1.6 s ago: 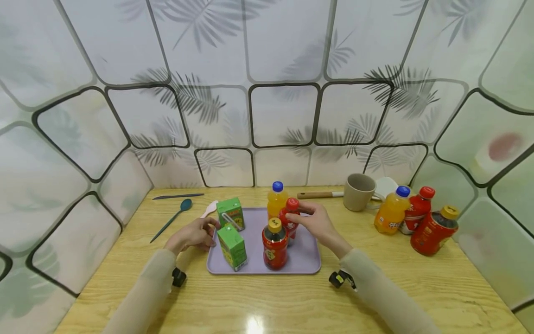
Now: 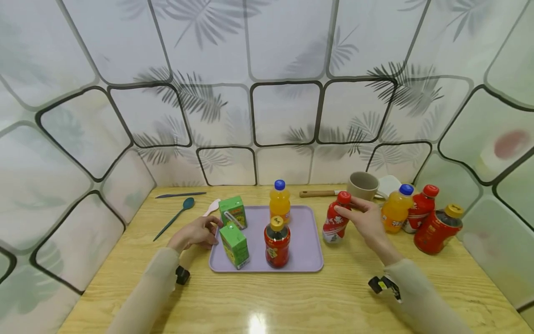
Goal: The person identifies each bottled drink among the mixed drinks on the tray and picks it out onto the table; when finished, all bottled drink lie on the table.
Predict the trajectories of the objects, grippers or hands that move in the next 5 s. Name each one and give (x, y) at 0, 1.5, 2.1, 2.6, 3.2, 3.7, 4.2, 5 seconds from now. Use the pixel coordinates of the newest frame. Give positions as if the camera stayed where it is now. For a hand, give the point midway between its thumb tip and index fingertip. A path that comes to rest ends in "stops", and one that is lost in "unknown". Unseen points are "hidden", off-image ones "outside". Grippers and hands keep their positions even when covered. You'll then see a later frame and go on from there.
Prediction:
red-capped bottle with red and white label: (336, 219) (382, 227) (402, 229) (411, 232) (410, 227) stops
right hand: (338, 200) (391, 210) (411, 214) (417, 216) (420, 205) (419, 204) (421, 200) (366, 206)

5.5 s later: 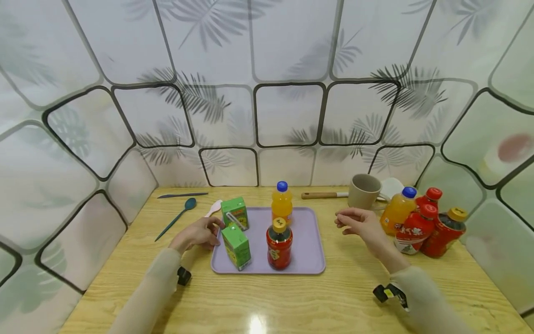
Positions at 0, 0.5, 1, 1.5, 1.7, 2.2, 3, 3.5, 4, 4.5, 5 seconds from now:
yellow-capped dark tea bottle with red label: (279, 245) (279, 245) (279, 245) (279, 245) (279, 245) (282, 245) (297, 238) (310, 232) (322, 227) (334, 222) (341, 220)
right hand: (336, 215) (307, 229) (286, 234) (278, 235) (278, 235) (280, 234) (296, 227) (311, 220) (323, 214) (334, 209) (344, 206)

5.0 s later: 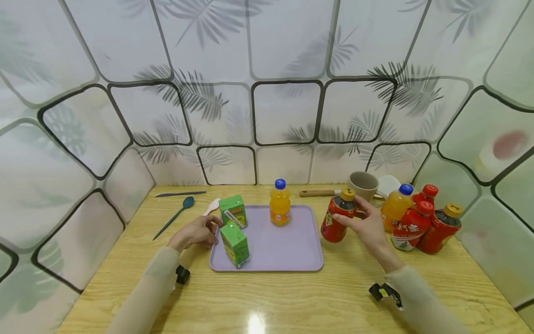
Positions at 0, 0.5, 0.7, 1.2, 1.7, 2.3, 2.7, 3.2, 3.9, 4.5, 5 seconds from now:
yellow-capped dark tea bottle with red label: (339, 217) (348, 216) (352, 216) (361, 216) (366, 213) (368, 211) (368, 209) stops
right hand: (342, 203) (352, 202) (356, 203) (364, 203) (368, 202) (370, 200) (372, 196) (376, 193) (378, 190) (359, 194) (328, 209)

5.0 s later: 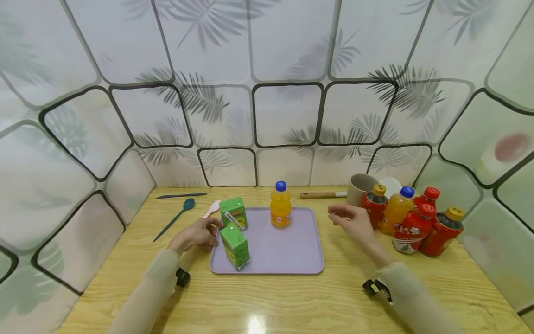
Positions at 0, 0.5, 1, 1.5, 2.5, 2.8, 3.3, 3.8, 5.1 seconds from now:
blue-capped orange drink bottle: (280, 206) (280, 206) (280, 206) (280, 206) (282, 205) (286, 208) (295, 212) (305, 215) (337, 223)
right hand: (329, 211) (311, 219) (298, 215) (291, 201) (279, 193) (283, 195) (294, 199) (304, 201) (337, 209)

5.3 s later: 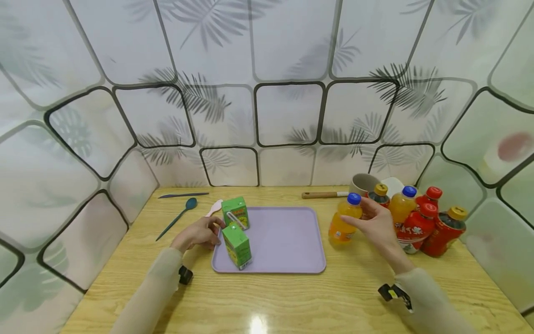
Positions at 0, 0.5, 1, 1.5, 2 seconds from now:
blue-capped orange drink bottle: (345, 220) (364, 222) (378, 223) (384, 224) (387, 224)
right hand: (347, 207) (366, 207) (378, 207) (387, 207) (392, 204)

